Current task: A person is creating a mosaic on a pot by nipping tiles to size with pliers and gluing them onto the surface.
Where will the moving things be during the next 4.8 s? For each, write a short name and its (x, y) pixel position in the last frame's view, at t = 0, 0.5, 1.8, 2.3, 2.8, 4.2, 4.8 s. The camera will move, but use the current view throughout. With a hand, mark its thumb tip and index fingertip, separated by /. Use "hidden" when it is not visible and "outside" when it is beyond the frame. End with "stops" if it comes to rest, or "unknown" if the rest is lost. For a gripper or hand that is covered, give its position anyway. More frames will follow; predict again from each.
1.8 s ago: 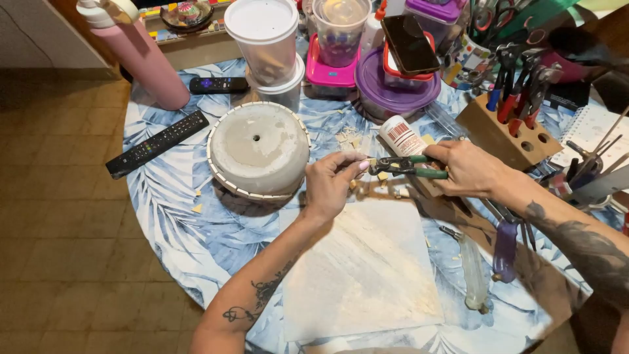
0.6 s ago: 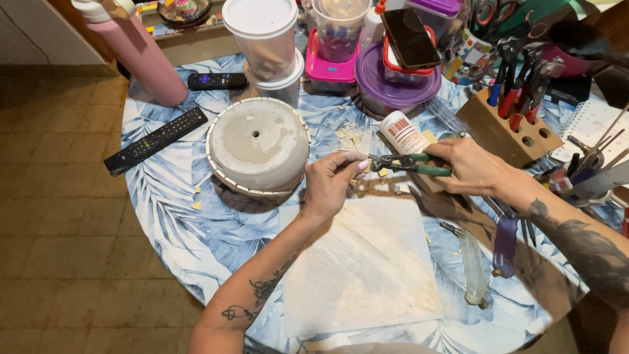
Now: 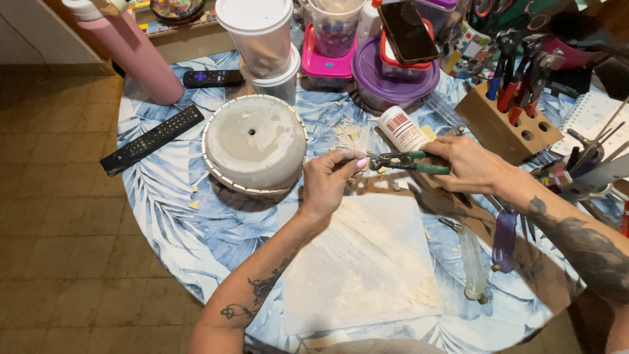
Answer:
right hand: (432, 171)/(424, 158) (431, 173)/(426, 163) (434, 180)/(431, 171) (438, 181)/(430, 163) (436, 180)/(427, 162) (433, 178)/(425, 168) (432, 177)/(425, 169)

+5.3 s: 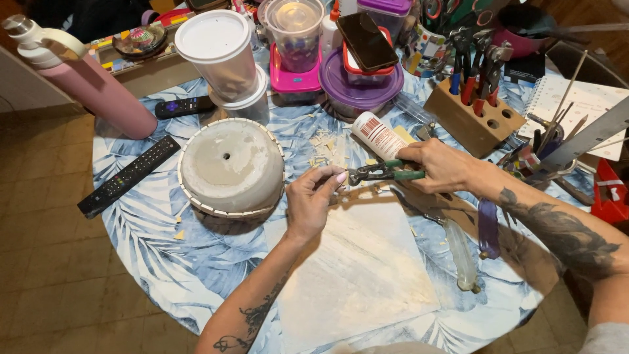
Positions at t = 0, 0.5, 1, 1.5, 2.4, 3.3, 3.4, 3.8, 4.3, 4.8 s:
green-handled tile nippers: (383, 171) (440, 184) (510, 213) stops
small yellow tile piece: (346, 179) (350, 182) (363, 241) (360, 262) (379, 273) (380, 290) (379, 287) hidden hidden hidden
left hand: (344, 175)/(343, 172) (349, 179)/(348, 175) (358, 248)/(354, 229) (366, 266)/(357, 251) (369, 273)/(357, 255) (383, 297)/(380, 278) (381, 298)/(375, 274) (371, 328)/(371, 298) stops
right hand: (404, 177)/(403, 170) (453, 212)/(456, 179) (499, 238)/(539, 228) (440, 263)/(434, 261) (385, 270)/(376, 289) (383, 288)/(388, 305) (382, 286)/(387, 301) (400, 298)/(410, 300) (370, 277)/(374, 272) (317, 248)/(324, 244)

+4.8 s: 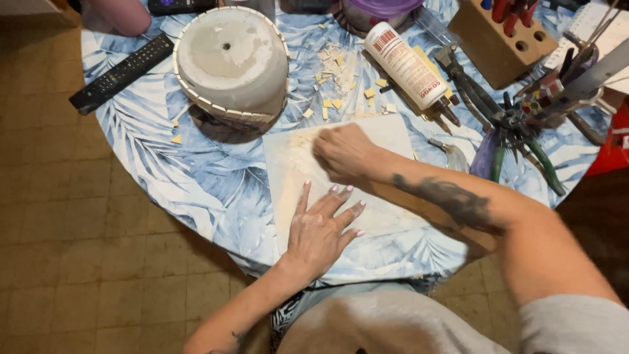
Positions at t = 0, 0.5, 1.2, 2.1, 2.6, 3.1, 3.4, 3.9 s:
left hand: (361, 231)/(364, 206) (360, 231)/(364, 206) (362, 232)/(364, 206) (362, 233)/(365, 206) (361, 233)/(364, 207) (386, 225)/(370, 175) (388, 220)/(389, 184) (379, 213)/(389, 190)
right hand: (318, 157)/(325, 154) (318, 151)/(325, 151) (310, 149)/(318, 150) (402, 207)/(409, 210) (348, 175)/(354, 171) (391, 194)/(397, 213) (391, 196)/(402, 217) (386, 199)/(386, 218)

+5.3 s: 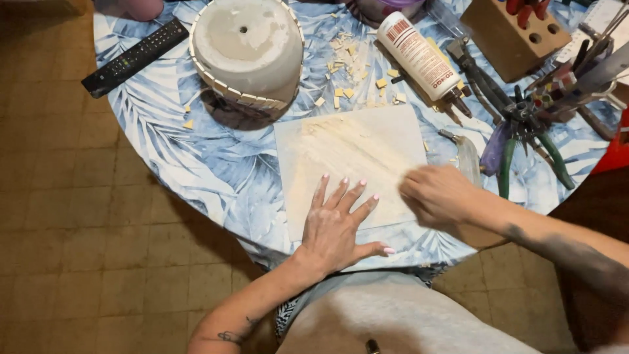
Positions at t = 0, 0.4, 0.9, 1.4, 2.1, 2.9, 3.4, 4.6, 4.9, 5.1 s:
left hand: (392, 253)/(377, 201) (393, 255)/(378, 202) (393, 256)/(380, 203) (391, 257)/(380, 202) (393, 258)/(379, 202) (403, 210)/(392, 168) (401, 203)/(392, 171) (382, 240)/(380, 203) (387, 246)/(378, 205) (391, 251)/(380, 203)
right hand: (406, 201)/(417, 199) (316, 142)/(325, 142) (359, 171)/(365, 168) (411, 202)/(419, 202) (379, 180)/(384, 180) (405, 178)/(407, 199) (402, 173)/(405, 198) (406, 198)/(416, 201) (320, 141)/(328, 142) (380, 182)/(386, 183)

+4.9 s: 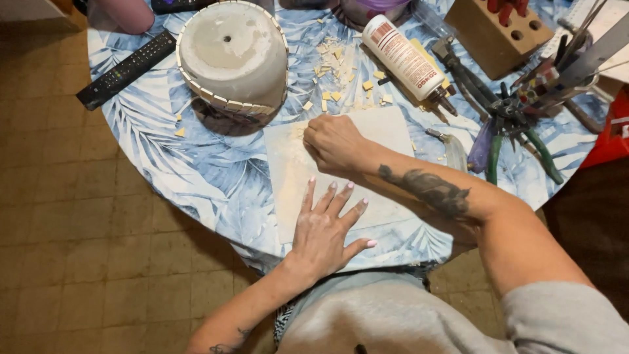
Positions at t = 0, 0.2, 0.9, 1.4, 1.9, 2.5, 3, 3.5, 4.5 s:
small yellow tile piece: hidden hidden hidden hidden hidden (394, 188) (376, 185) (376, 193) hidden
left hand: (375, 244)/(366, 204) (379, 249)/(367, 202) (384, 256)/(369, 203) (382, 259)/(367, 204) (384, 260)/(368, 205) (382, 229)/(373, 181) (376, 199)/(374, 171) (378, 200)/(384, 174) (373, 240)/(362, 202)
right hand: (308, 143)/(316, 145) (368, 182)/(374, 182) (385, 190)/(393, 193) (324, 153)/(332, 154) (318, 152)/(328, 153) (397, 187)/(402, 202) (377, 182)/(388, 207) (378, 189)/(384, 205) (319, 152)/(328, 149)

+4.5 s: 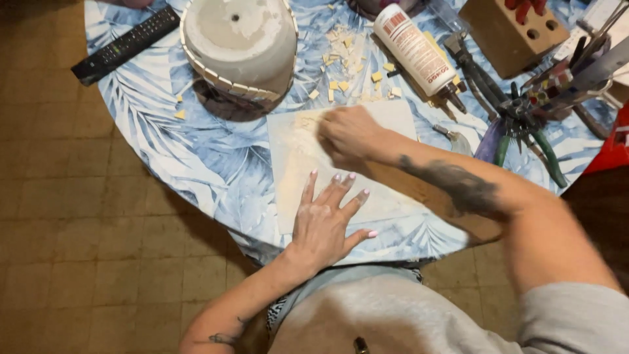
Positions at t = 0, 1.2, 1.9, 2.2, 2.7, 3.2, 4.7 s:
small yellow tile piece: hidden hidden hidden hidden hidden (382, 177) (388, 192)
left hand: (375, 233)/(366, 195) (379, 241)/(367, 197) (381, 241)/(368, 196) (381, 242)/(370, 194) (380, 242)/(368, 195) (377, 194)/(367, 160) (390, 205)/(388, 191)
right hand: (324, 141)/(332, 139) (314, 136)/(322, 137) (309, 131)/(318, 131) (409, 202)/(416, 196) (362, 170)/(372, 168) (389, 170)/(396, 190) (403, 194)/(404, 197)

